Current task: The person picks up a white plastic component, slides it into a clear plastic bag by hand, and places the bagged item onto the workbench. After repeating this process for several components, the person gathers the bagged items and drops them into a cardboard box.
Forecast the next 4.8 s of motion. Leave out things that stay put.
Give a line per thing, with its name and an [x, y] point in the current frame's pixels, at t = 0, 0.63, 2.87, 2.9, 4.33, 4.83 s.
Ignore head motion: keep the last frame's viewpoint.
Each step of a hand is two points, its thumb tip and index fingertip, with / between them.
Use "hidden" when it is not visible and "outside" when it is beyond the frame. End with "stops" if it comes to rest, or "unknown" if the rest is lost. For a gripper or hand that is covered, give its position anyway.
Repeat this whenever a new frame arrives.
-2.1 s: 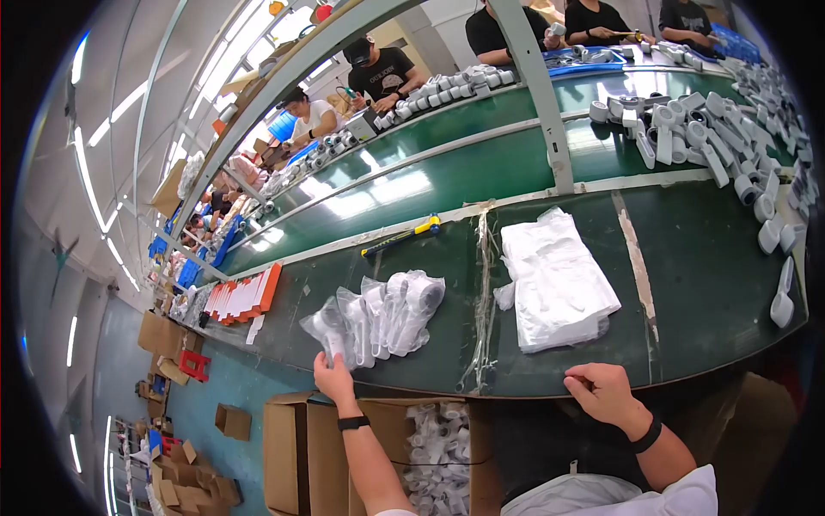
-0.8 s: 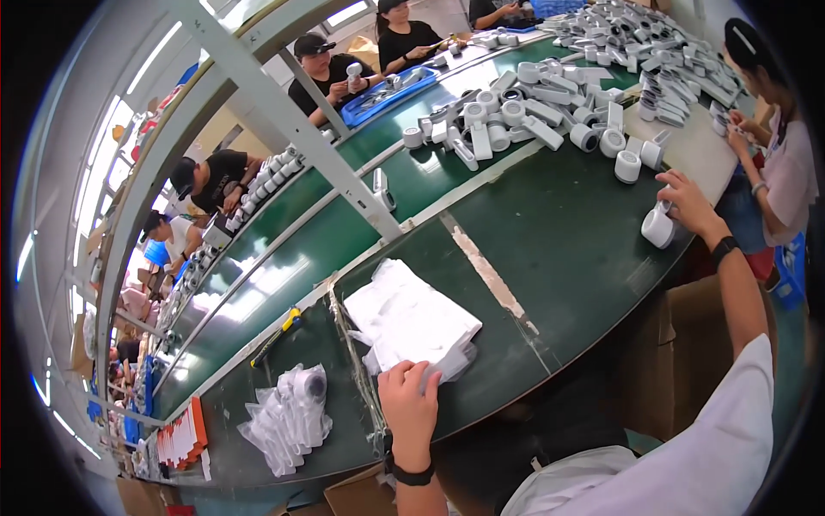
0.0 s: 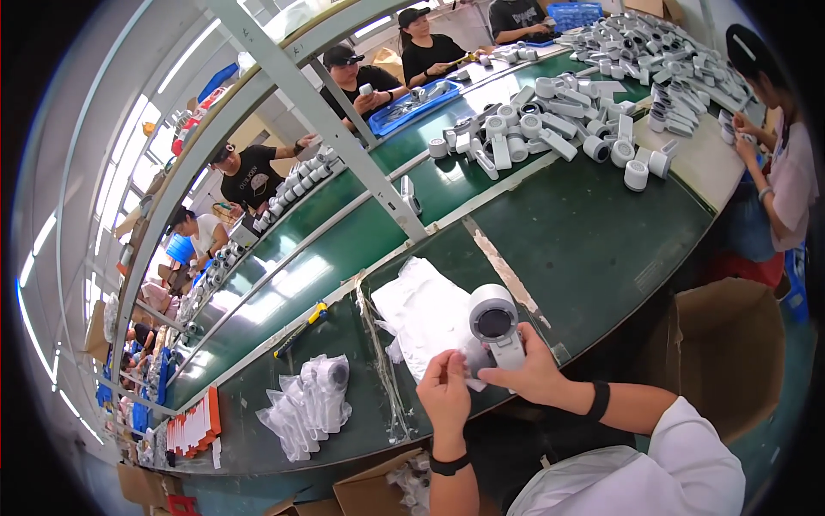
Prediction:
white plastic component: [498, 325] [516, 366] [259, 458] [259, 457] [272, 426] hidden
clear plastic bag: [465, 361] [472, 362] [261, 457] [260, 456] [270, 427] hidden
left hand: [455, 353]/[457, 350] [454, 358]/[456, 355] [286, 472]/[275, 474] [286, 469]/[276, 471] [324, 417]/[291, 410] [324, 413]/[304, 407]
right hand: [485, 371]/[500, 338] [537, 379]/[530, 339] [492, 394]/[491, 390] stops

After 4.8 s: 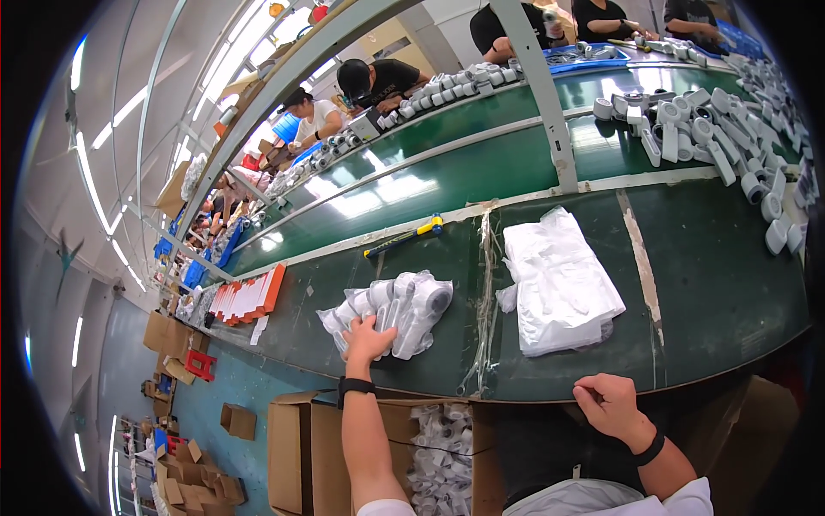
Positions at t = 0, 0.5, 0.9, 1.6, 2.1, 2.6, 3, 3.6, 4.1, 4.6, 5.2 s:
bunch of bagged white components: [370, 315] [370, 314] [370, 313] [368, 315] [341, 323] [320, 461] [403, 505] [428, 513] [425, 515] hidden hidden
left hand: [394, 331]/[374, 317] [396, 329]/[376, 320] [396, 328]/[375, 324] [393, 330]/[373, 327] [366, 344]/[341, 343] [347, 478]/[328, 483] [414, 506]/[412, 515] [440, 505]/outside [440, 515]/outside [372, 430]/[370, 426] [457, 352]/[454, 347]

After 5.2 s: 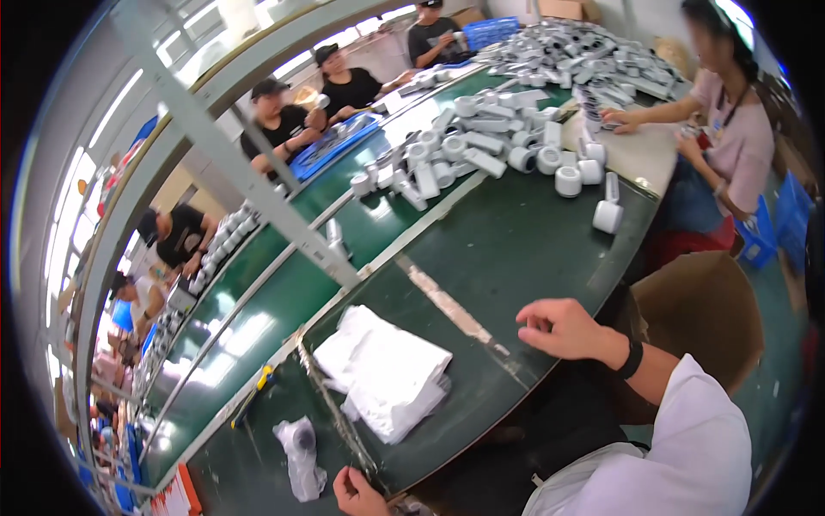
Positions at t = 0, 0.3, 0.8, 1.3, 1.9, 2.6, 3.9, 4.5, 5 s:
white plastic component: [608, 210] [607, 216] [559, 238] [456, 346] [429, 351] [423, 349] [407, 355] [451, 444] [438, 440]
clear plastic bag: hidden hidden [411, 408] [414, 398] [410, 401] [405, 389] [405, 424] [416, 406] [415, 406]
left hand: [350, 469]/[346, 467] [350, 470]/[344, 468] [396, 441]/[386, 433] [406, 405]/[399, 402] [410, 402]/[408, 400] [413, 389]/[414, 385] [373, 407]/[379, 404] [392, 395]/[396, 392] [397, 408]/[399, 401]
right hand: [524, 334]/[523, 320] [624, 200]/[610, 183] [595, 244]/[589, 228] [468, 383]/[465, 368] [427, 400]/[434, 367] [433, 390]/[443, 350] [431, 389]/[429, 362] [499, 436]/[458, 389] [472, 433]/[438, 390]

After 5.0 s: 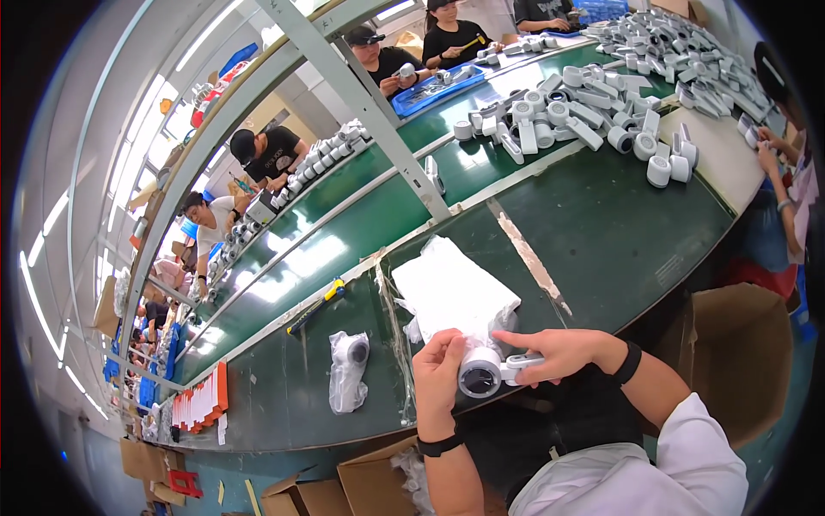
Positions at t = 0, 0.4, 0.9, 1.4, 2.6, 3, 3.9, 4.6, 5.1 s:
white plastic component: [490, 372] [488, 350] [486, 314] [467, 333] [313, 384] [320, 369] stops
white plastic component: [659, 168] [659, 168] [659, 168] [659, 168] [659, 168] [659, 168] [657, 175] [588, 236] [517, 322]
clear plastic bag: [480, 334] [473, 341] [488, 326] [468, 341] [306, 388] [315, 371] stops
left hand: [458, 337]/[462, 332] [458, 341]/[459, 342] [530, 380]/[525, 375] [483, 368]/[482, 348] [318, 409]/[304, 413] [336, 398]/[325, 397] [487, 370]/[479, 363] [487, 363]/[473, 355] [477, 347]/[473, 338]
right hand: [519, 379]/[499, 331] [515, 364]/[504, 327] [502, 334]/[509, 293] [491, 349]/[483, 334] [512, 368]/[509, 365] [507, 374]/[504, 368] [667, 192]/[651, 163] [621, 255]/[607, 232] [518, 358]/[522, 342]

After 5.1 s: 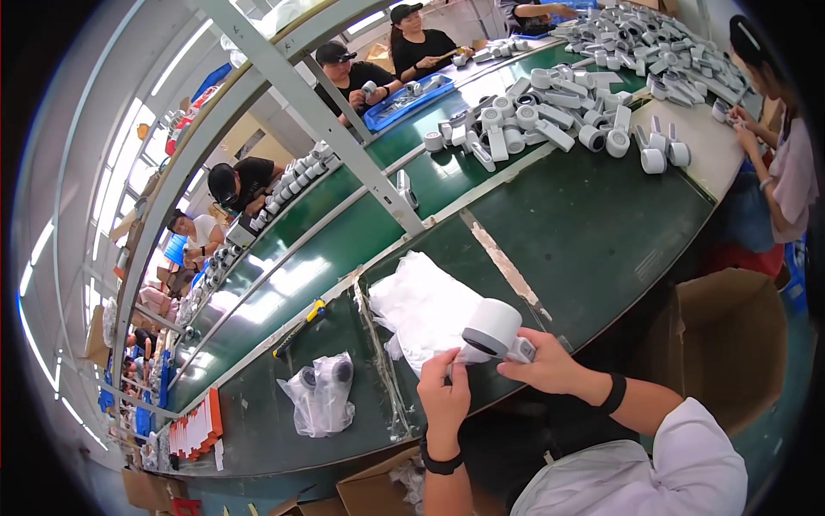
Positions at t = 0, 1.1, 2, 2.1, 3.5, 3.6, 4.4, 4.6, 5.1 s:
white plastic component: [496, 333] [485, 320] [498, 398] [497, 399] [474, 337] [472, 339] [399, 397] [336, 422] [291, 411]
clear plastic bag: [454, 347] [455, 359] [472, 356] [471, 356] [480, 350] [478, 351] [412, 400] [354, 422] [289, 413]
left hand: [458, 359]/[453, 351] [439, 365]/[439, 364] [460, 360]/[462, 351] [460, 361]/[461, 351] [482, 384]/[470, 363] [486, 382]/[473, 360] [421, 424]/[418, 400] [362, 443]/[346, 428] [299, 433]/[285, 430]
right hand: [500, 368]/[503, 352] [482, 346]/[485, 335] [528, 404]/[499, 348] [528, 404]/[497, 348] [495, 349]/[489, 328] [491, 353]/[486, 333] [466, 394]/[456, 384] [470, 407]/[461, 397] [484, 394]/[481, 386]

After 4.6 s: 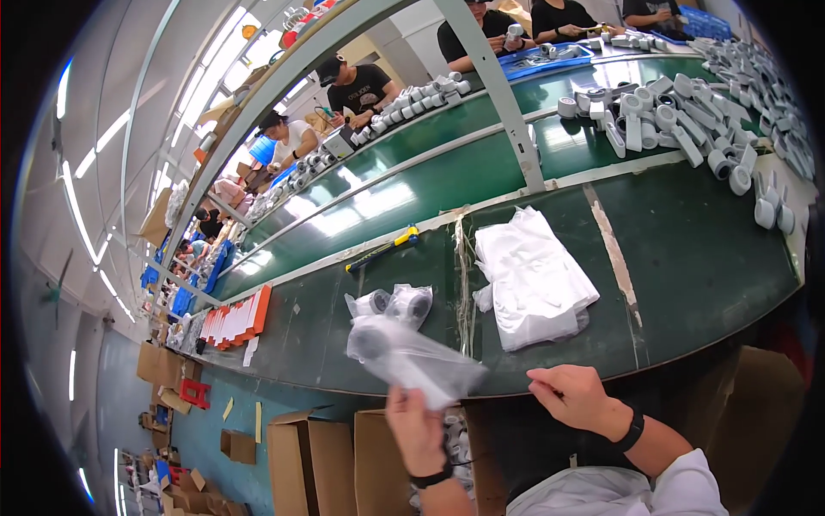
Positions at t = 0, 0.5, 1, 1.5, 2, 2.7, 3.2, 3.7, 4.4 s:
white plastic component: [397, 357] [343, 331] [351, 318] [344, 322] hidden hidden hidden hidden hidden
white plastic component: [764, 210] [764, 210] [764, 210] [764, 210] [764, 210] [747, 216] [678, 285] [673, 276] [601, 323]
bagged white component: [411, 308] [411, 308] [406, 319] [380, 316] stops
clear plastic bag: [414, 362] [341, 332] [348, 321] [340, 322] hidden hidden hidden hidden hidden
left hand: [415, 387]/[403, 366] [343, 355]/[329, 348] [396, 340]/[375, 323] [378, 340]/[359, 333] [447, 363]/[438, 352] [460, 359]/[453, 354] [540, 338]/[537, 323] [538, 330]/[534, 319] [525, 310]/[523, 306]
right hand: [539, 385]/[535, 372] [553, 376]/[552, 367] [552, 379]/[552, 370] [548, 379]/[547, 370] [688, 288]/[687, 277] [734, 232]/[746, 216] [704, 277]/[685, 253] [677, 301]/[682, 284] [589, 350]/[598, 332]

